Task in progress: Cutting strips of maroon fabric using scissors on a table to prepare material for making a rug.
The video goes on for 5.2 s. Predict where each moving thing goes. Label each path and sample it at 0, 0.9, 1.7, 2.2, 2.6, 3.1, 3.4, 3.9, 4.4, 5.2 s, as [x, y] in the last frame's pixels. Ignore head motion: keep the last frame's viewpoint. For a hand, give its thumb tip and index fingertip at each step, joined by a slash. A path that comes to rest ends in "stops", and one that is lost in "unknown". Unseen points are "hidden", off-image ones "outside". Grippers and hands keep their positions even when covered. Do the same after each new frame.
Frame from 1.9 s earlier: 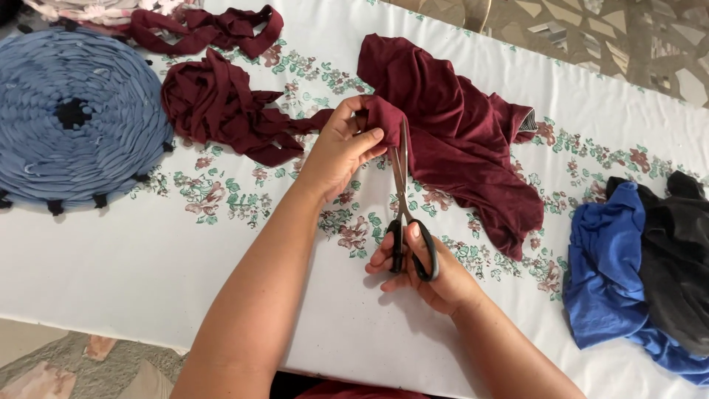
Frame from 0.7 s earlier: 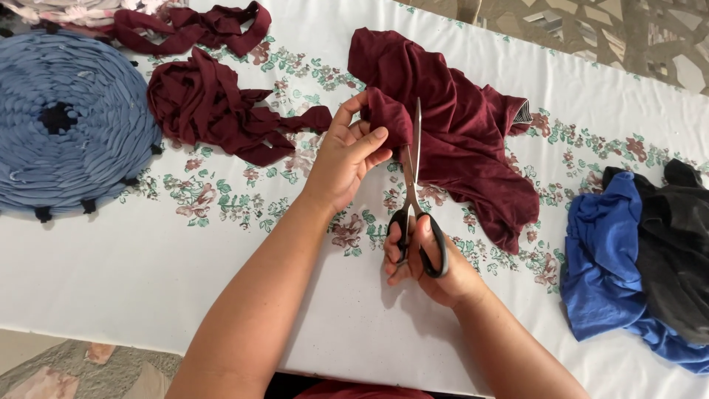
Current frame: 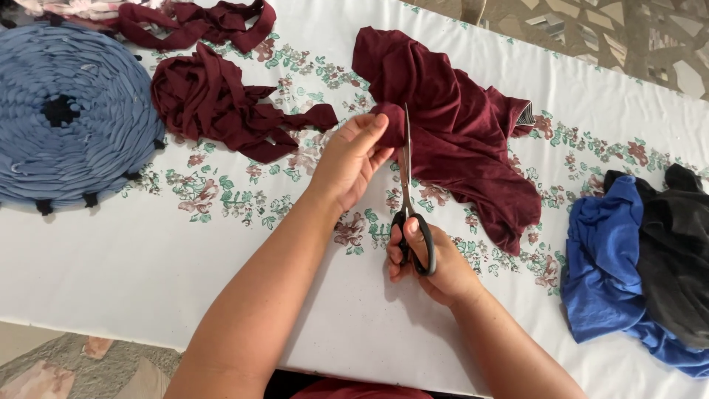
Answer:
black-handled scissors: [407, 199] [405, 199] [512, 168] [531, 173] [495, 171] [496, 170] [509, 163] [493, 169] [513, 161] [445, 211]
maroon shirt: [448, 131] [447, 130] [443, 120] [445, 120] [440, 118] [439, 121] [439, 120] [440, 119] [440, 120] [442, 129]
left hand: [382, 117]/[382, 121] [392, 123]/[364, 120] [458, 201]/[450, 165] [440, 186]/[442, 180] [434, 188]/[436, 193] [435, 185]/[437, 191] [430, 179]/[436, 184] [444, 181]/[448, 175] [446, 193]/[443, 193] [438, 193]/[440, 187]
right hand: [413, 215]/[394, 241] [412, 214]/[393, 240] [449, 195]/[469, 192] [464, 193]/[483, 193] [448, 202]/[466, 198] [450, 205]/[467, 199] [454, 202]/[468, 196] [434, 208]/[454, 201] [465, 198]/[473, 193] [388, 245]/[404, 233]

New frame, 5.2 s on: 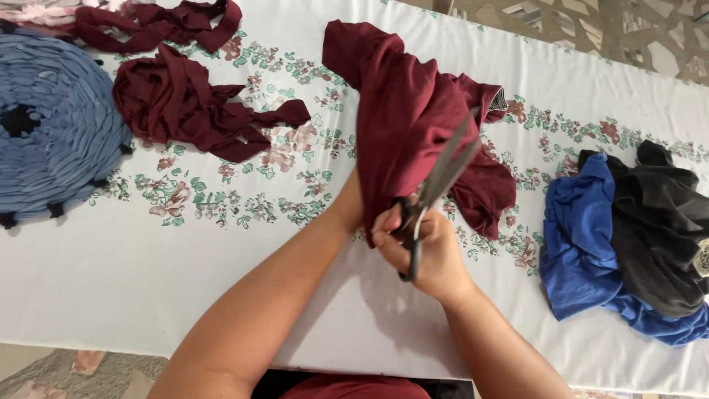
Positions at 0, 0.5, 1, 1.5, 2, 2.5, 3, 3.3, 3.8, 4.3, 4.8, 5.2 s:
black-handled scissors: [423, 206] [481, 143] [425, 219] [417, 237] [419, 240] [416, 253] [417, 250] [420, 250] [412, 250] [420, 244] [409, 236] [416, 226]
maroon shirt: [417, 124] [401, 122] [421, 120] [433, 120] [431, 118] [427, 118] [433, 117] [434, 117] [434, 117] [433, 119] [432, 123] [430, 124]
left hand: [417, 188]/[419, 182] [363, 114]/[394, 123] [353, 101]/[372, 110] [370, 61]/[407, 78] [367, 61]/[410, 73] [366, 74]/[406, 87] [386, 85]/[422, 95] [391, 88]/[428, 101] [412, 98]/[426, 122] [384, 92]/[425, 102] [385, 124]/[419, 141] [394, 149]/[424, 164]
right hand: [368, 243]/[384, 230] [445, 157]/[448, 168] [444, 238]/[407, 254] [432, 262]/[400, 276] [434, 267]/[402, 277] [432, 284]/[396, 292] [433, 281]/[398, 290] [432, 277]/[398, 289] [428, 278]/[390, 292] [434, 280]/[395, 284] [410, 269]/[401, 289] [426, 257]/[396, 272]

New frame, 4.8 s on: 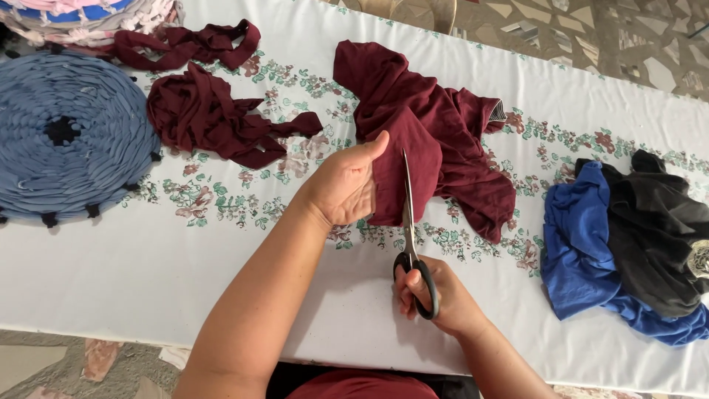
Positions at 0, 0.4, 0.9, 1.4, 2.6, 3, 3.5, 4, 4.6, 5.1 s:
black-handled scissors: [410, 242] [416, 232] [410, 240] [403, 244] [405, 240] [409, 237] [418, 226] [415, 230] [413, 252] [404, 228]
maroon shirt: [425, 135] [424, 137] [425, 139] [423, 142] [418, 142] [415, 141] [424, 146] [423, 145] [416, 143] [417, 159]
left hand: [383, 138]/[414, 152] [392, 160]/[420, 173] [366, 142]/[395, 143] [371, 148]/[392, 121] [376, 131]/[389, 115] [371, 149]/[393, 131] [410, 208]/[408, 146] [416, 200]/[405, 133] [419, 107]/[428, 100] [362, 85]/[393, 85]
right hand: [411, 272]/[404, 294] [425, 259]/[398, 277] [413, 269]/[403, 291] [401, 276]/[402, 300] [402, 262]/[406, 287] [411, 270]/[408, 290] [427, 250]/[402, 266] [413, 255]/[406, 276] [407, 292]/[409, 306] [396, 253]/[401, 274]

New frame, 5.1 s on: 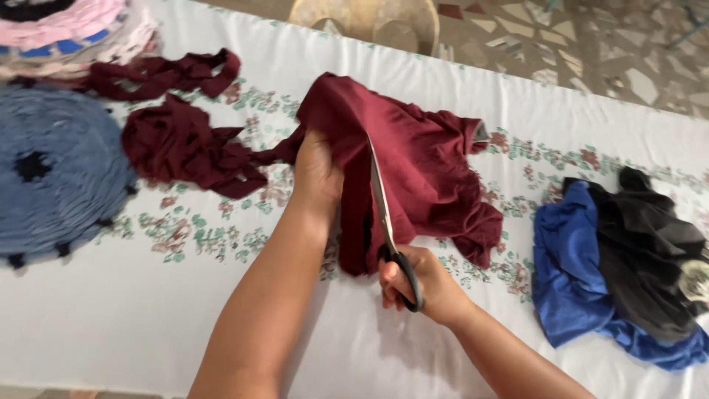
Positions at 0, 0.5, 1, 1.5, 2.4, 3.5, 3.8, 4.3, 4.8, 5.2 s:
black-handled scissors: [389, 235] [382, 235] [395, 238] [400, 230] [417, 219] [440, 203] [430, 210] [382, 248] [391, 241] [404, 232]
maroon shirt: [399, 164] [388, 155] [392, 149] [401, 151] [413, 158] [422, 163] [419, 163] [391, 151] [385, 148] [397, 150]
left hand: [338, 89]/[371, 86] [316, 86]/[350, 82] [323, 86]/[373, 78] [350, 98]/[401, 93] [373, 125]/[405, 105] [406, 140]/[422, 106] [377, 156]/[400, 126] [323, 78]/[356, 66] [320, 77]/[371, 74] [349, 91]/[401, 94]
right hand: [380, 263]/[387, 282] [377, 269]/[385, 284] [408, 282]/[380, 282] [405, 269]/[386, 276] [420, 250]/[397, 266] [454, 238]/[414, 247] [430, 247]/[413, 263] [379, 293]/[392, 298] [389, 286]/[389, 291] [412, 274]/[391, 279]

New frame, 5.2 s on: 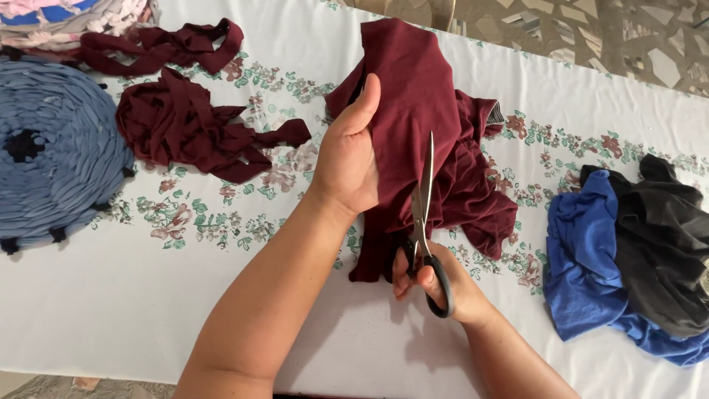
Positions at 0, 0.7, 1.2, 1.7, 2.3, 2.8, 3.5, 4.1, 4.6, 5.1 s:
black-handled scissors: [420, 229] [438, 214] [453, 206] [454, 203] [454, 199] [414, 240] [394, 240] [397, 241] [411, 239] [410, 233]
maroon shirt: [421, 144] [436, 152] [444, 159] [445, 161] [441, 166] [420, 153] [404, 152] [405, 145] [407, 143] [414, 144]
left hand: [374, 79]/[429, 85] [408, 102]/[453, 104] [419, 117]/[457, 111] [424, 121]/[458, 99] [438, 136]/[461, 108] [312, 70]/[346, 61] [332, 65]/[345, 63] [333, 53]/[361, 57] [332, 54]/[374, 49] [345, 57]/[385, 51]
right hand: [428, 274]/[403, 277] [448, 263]/[412, 261] [461, 253]/[423, 254] [451, 247]/[428, 256] [456, 236]/[431, 252] [412, 289]/[407, 292] [388, 286]/[400, 291] [399, 287]/[398, 290] [423, 287]/[400, 283] [413, 281]/[406, 283]

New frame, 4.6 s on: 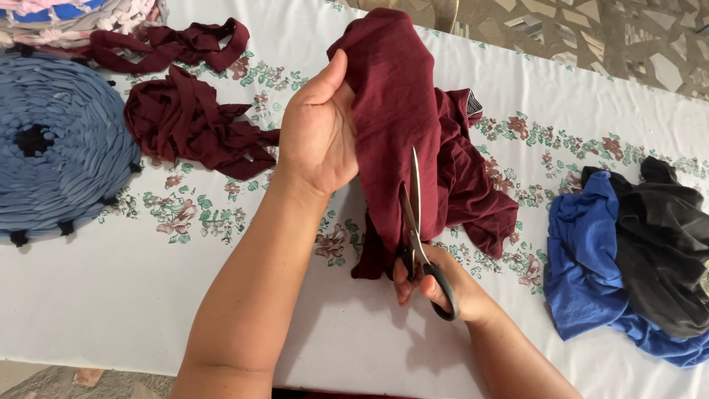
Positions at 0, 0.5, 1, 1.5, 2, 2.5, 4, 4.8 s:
black-handled scissors: [414, 238] [414, 232] [427, 225] [424, 223] [436, 214] [439, 212] [441, 210] [453, 202]
maroon shirt: [412, 142] [419, 144] [425, 146] [427, 146] [431, 156] [433, 161] [431, 178] [440, 171]
left hand: [339, 54]/[380, 50] [351, 57]/[391, 51] [372, 69]/[426, 65] [371, 66]/[429, 58] [400, 87]/[427, 98] [406, 96]/[442, 101] [427, 153]/[433, 108] [434, 193]/[447, 139]
right hand: [426, 285]/[403, 282] [416, 279]/[409, 283] [434, 271]/[409, 273] [418, 269]/[420, 277] [439, 260]/[416, 264] [438, 263]/[422, 266] [446, 260]/[417, 264] [462, 254]/[422, 247]

